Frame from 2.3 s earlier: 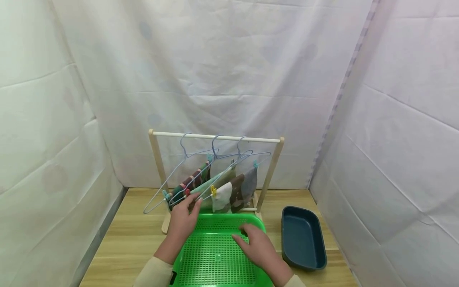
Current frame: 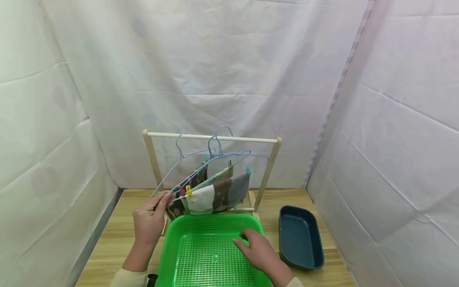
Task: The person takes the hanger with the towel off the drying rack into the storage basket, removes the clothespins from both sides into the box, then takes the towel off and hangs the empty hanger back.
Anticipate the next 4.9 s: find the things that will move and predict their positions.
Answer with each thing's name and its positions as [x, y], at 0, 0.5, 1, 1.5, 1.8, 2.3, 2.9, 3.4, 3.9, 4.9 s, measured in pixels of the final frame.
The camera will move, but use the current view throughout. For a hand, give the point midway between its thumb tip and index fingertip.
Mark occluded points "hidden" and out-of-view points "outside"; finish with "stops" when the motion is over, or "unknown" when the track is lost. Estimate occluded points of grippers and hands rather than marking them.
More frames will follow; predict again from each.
light blue wire hanger: [220, 157] [214, 161] [217, 171] [220, 193] [218, 196] [219, 199] stops
white, brown and grey towel: [220, 195] [217, 201] [218, 219] [218, 233] [218, 235] stops
teal clothespin: [248, 171] [248, 179] [251, 191] [252, 213] stops
yellow clothespin: [189, 191] [180, 198] [178, 208] [182, 224] stops
left hand: [169, 196] [159, 200] [155, 207] [160, 223] [162, 226] [164, 227] stops
right hand: [235, 240] [239, 240] [247, 238] [252, 242] [252, 242] [255, 225] [248, 218] stops

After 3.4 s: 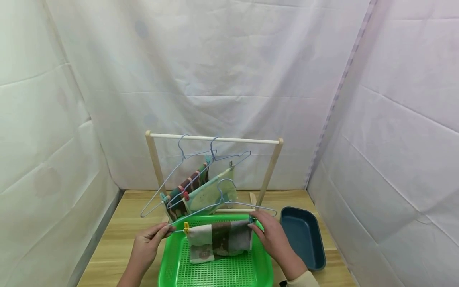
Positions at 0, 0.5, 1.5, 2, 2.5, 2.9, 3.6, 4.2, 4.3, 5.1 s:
teal clothespin: [252, 219] [252, 217] [252, 217] [253, 216] [254, 215] [258, 215] [268, 213] [286, 208] [287, 208] [293, 206]
right hand: [249, 223] [249, 223] [250, 222] [252, 220] [255, 219] [257, 218] [266, 215] [286, 209] [288, 209] [293, 209]

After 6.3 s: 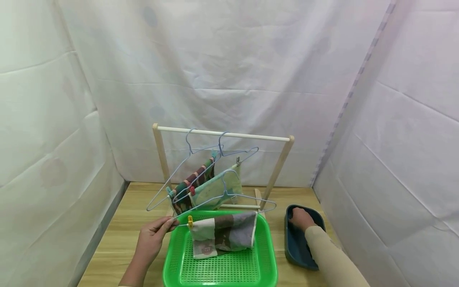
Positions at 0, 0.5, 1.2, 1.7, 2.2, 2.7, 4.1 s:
right hand: [292, 222] [293, 222] [289, 211] [269, 211] [241, 215] [214, 218] [188, 223]

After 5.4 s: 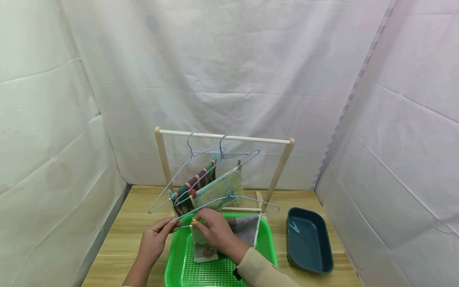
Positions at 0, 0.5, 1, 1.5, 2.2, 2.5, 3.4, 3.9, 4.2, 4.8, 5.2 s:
yellow clothespin: [194, 221] [198, 220] [209, 218] [228, 219] [254, 212] [267, 209] [297, 204] [303, 210] [303, 212] [301, 220] hidden
right hand: [191, 226] [195, 224] [207, 222] [225, 222] [253, 216] [266, 213] [297, 208] [304, 214] [305, 217] [304, 227] [302, 227]

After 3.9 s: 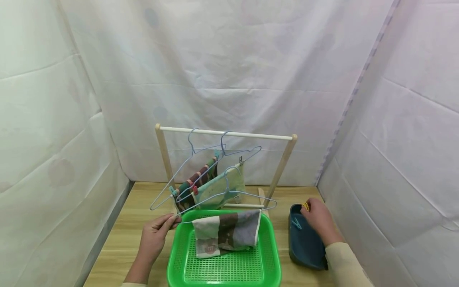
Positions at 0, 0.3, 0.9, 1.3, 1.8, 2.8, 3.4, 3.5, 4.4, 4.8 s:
yellow clothespin: [306, 206] [305, 208] [303, 217] hidden hidden [302, 222] stops
right hand: [306, 210] [307, 214] [306, 223] [305, 223] [304, 224] [248, 219] [223, 225] stops

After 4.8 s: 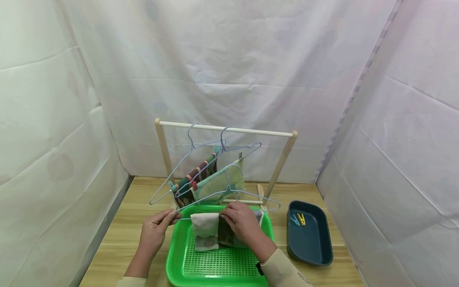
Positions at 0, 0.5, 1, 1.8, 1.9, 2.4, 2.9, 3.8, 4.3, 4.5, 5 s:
white, brown and grey towel: [224, 230] [223, 226] [224, 227] [223, 231] [223, 231] [225, 229] [227, 225] [231, 217] [235, 213] [237, 214] [237, 218]
right hand: [220, 218] [221, 218] [223, 217] [224, 222] [224, 223] [227, 218] [230, 212] [236, 198] [241, 192] stops

